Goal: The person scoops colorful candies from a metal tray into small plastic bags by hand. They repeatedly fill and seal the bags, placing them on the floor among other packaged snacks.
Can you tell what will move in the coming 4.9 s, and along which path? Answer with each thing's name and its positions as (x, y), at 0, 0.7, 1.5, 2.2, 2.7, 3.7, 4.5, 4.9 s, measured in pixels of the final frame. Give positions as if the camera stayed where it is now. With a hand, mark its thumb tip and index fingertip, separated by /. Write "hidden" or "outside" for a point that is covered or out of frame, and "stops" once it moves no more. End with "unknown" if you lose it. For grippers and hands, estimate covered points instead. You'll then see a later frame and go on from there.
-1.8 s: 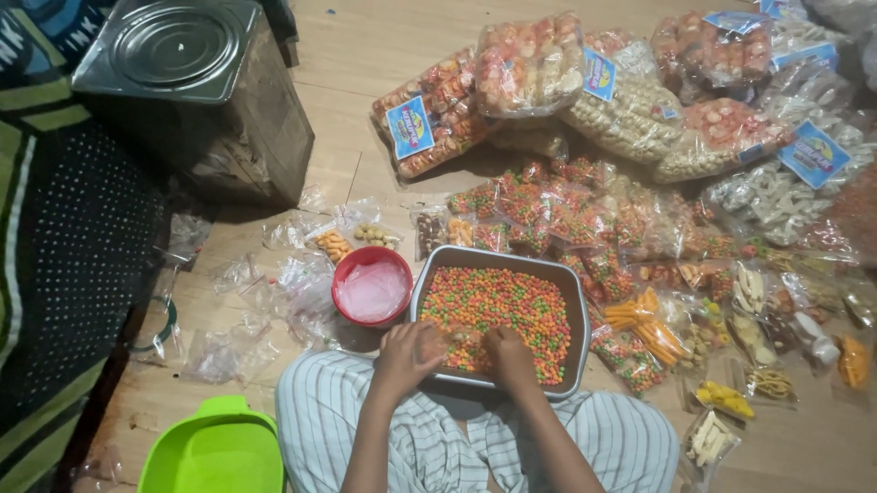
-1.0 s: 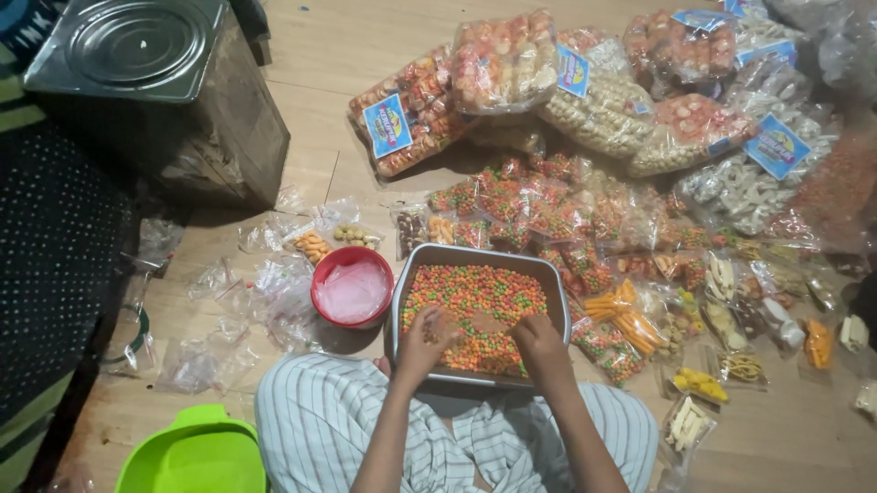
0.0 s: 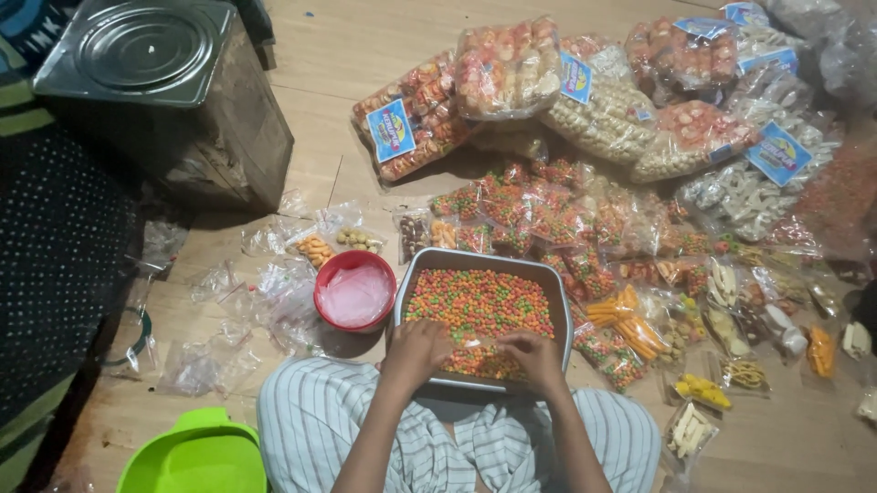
small clear plastic bag: (455, 349) (447, 336) (461, 334) (462, 335) (430, 325) (446, 338) (462, 348) (458, 337)
small flat brown scoop: (486, 345) (525, 342) (511, 338) (504, 319) (502, 350) (506, 351) (490, 342) (503, 323)
left hand: (448, 358)/(444, 327) (434, 326)/(435, 297) (464, 342)/(465, 300) (469, 332)/(470, 318) (441, 319)/(431, 299) (461, 326)/(450, 315) (459, 349)/(459, 333) (469, 330)/(464, 319)
right hand: (498, 350)/(496, 341) (540, 343)/(532, 336) (532, 341)/(531, 328) (537, 336)/(532, 331) (508, 347)/(501, 345) (516, 341)/(511, 336) (511, 345)/(505, 332) (542, 337)/(535, 331)

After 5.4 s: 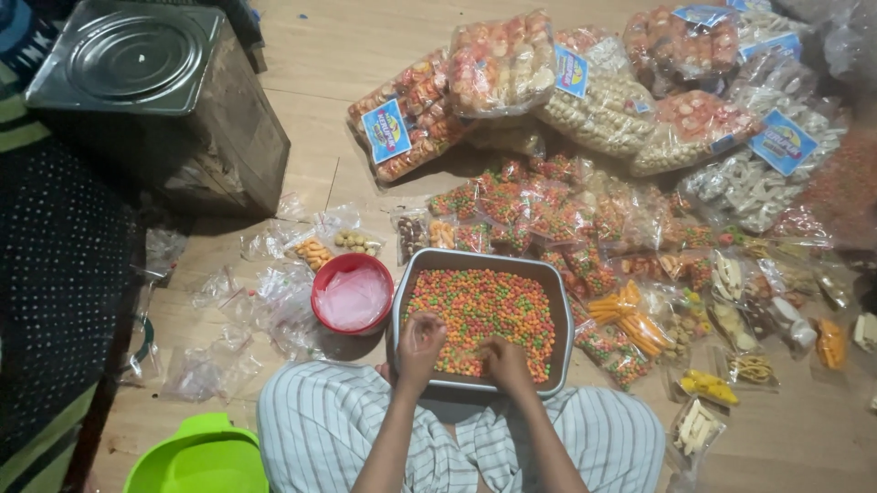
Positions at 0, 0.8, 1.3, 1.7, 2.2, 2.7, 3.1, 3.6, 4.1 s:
small clear plastic bag: (434, 340) (477, 351) (431, 340) (435, 347) (473, 351) (452, 348) (434, 341) (450, 348) (464, 350)
small flat brown scoop: (478, 353) (498, 336) (490, 363) (486, 357) (498, 336) (496, 357) (479, 361) (490, 343) (486, 324)
left hand: (448, 327)/(436, 317) (485, 341)/(480, 337) (441, 328)/(432, 318) (442, 339)/(433, 327) (482, 354)/(483, 341) (455, 333)/(450, 321) (439, 326)/(432, 314) (455, 348)/(451, 334) (474, 348)/(470, 339)
right hand: (487, 351)/(479, 346) (525, 345)/(515, 338) (500, 362)/(494, 353) (505, 358)/(500, 344) (526, 343)/(519, 339) (500, 354)/(494, 346) (486, 367)/(476, 353) (514, 346)/(517, 324) (527, 338)/(526, 330)

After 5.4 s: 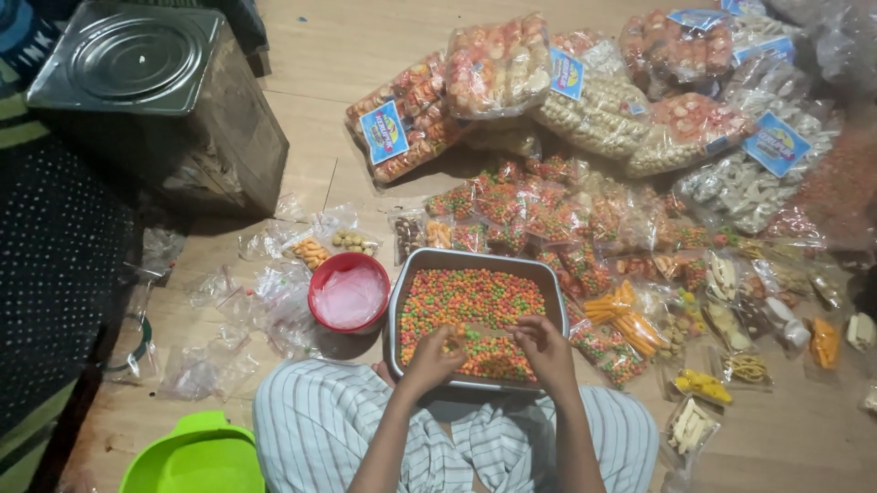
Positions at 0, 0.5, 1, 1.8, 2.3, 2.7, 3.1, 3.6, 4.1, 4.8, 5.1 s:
small clear plastic bag: (463, 351) (474, 345) (470, 348) (476, 351) (470, 356) (469, 360) (480, 365) (472, 371) (473, 368) (472, 374) (473, 377)
small flat brown scoop: (489, 329) (494, 328) (488, 326) (484, 325) (490, 335) (489, 320) (476, 343) stops
left hand: (469, 356)/(462, 338) (475, 354)/(470, 329) (478, 349)/(485, 335) (477, 351)/(477, 340) (487, 371)/(483, 343) (473, 352)/(481, 343) (470, 344)/(490, 341) (462, 356)/(464, 353) (459, 354)/(462, 352) (470, 363)/(474, 364) (472, 368)/(476, 368)
right hand: (516, 335)/(517, 319) (517, 337)/(516, 323) (515, 337)/(511, 329) (527, 336)/(527, 330) (515, 344)/(511, 338) (535, 336)/(532, 329) (495, 356)/(490, 347) (488, 354)/(485, 348) (486, 359)/(482, 360) (480, 368)/(477, 368) (478, 369)/(474, 370)

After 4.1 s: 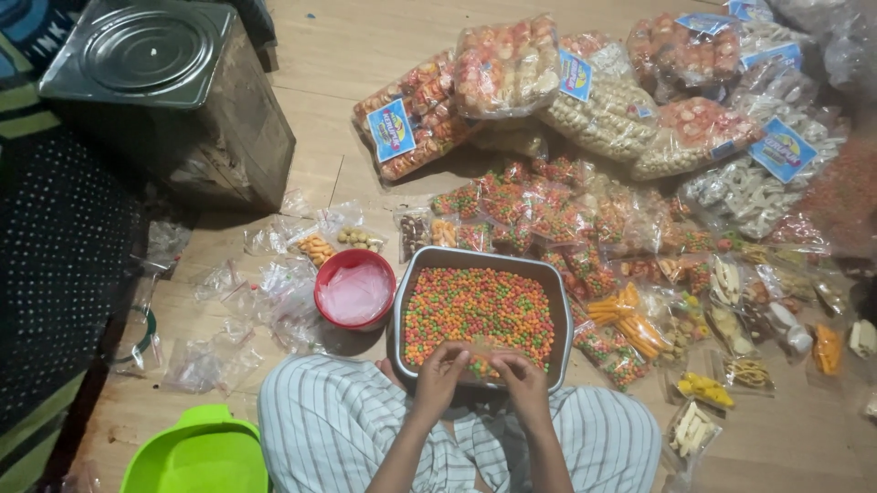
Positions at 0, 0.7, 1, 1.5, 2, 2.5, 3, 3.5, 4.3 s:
small clear plastic bag: (480, 367) (478, 373) (479, 376) (481, 379) (477, 381) (492, 254) hidden hidden hidden
small clear plastic bag: hidden hidden hidden hidden hidden hidden hidden (353, 283) (329, 279)
left hand: (466, 352)/(469, 351) (477, 362)/(481, 364) (479, 367)/(482, 367) (477, 369)/(478, 372) (473, 366)/(475, 370) (472, 270)/(465, 263) (383, 289)/(368, 271) (363, 292)/(357, 297) (333, 282)/(330, 308)
right hand: (493, 359)/(488, 360) (486, 367)/(483, 367) (484, 369)/(480, 369) (491, 375)/(490, 374) (495, 375)/(498, 379) (520, 367)/(517, 357) (516, 370)/(512, 363) (505, 371)/(503, 365) (499, 371)/(498, 362)

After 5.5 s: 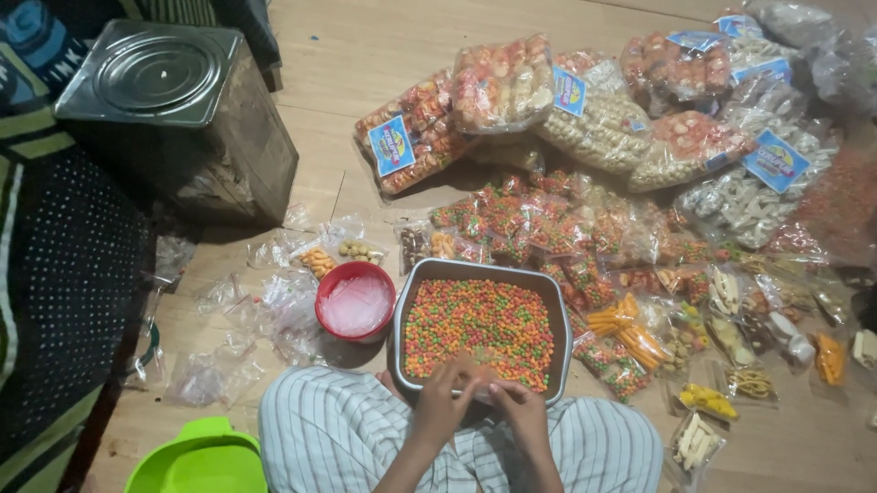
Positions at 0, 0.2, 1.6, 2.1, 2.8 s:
small clear plastic bag: (477, 381) (483, 393) (482, 390) (478, 389) (490, 404)
left hand: (476, 382)/(471, 378) (489, 391)/(484, 386) (480, 394)/(477, 397) (460, 368)/(449, 355) (494, 425)/(497, 381)
right hand: (487, 386)/(485, 384) (486, 394)/(486, 393) (492, 394)/(485, 390) (493, 404)/(499, 382) (489, 415)/(488, 388)

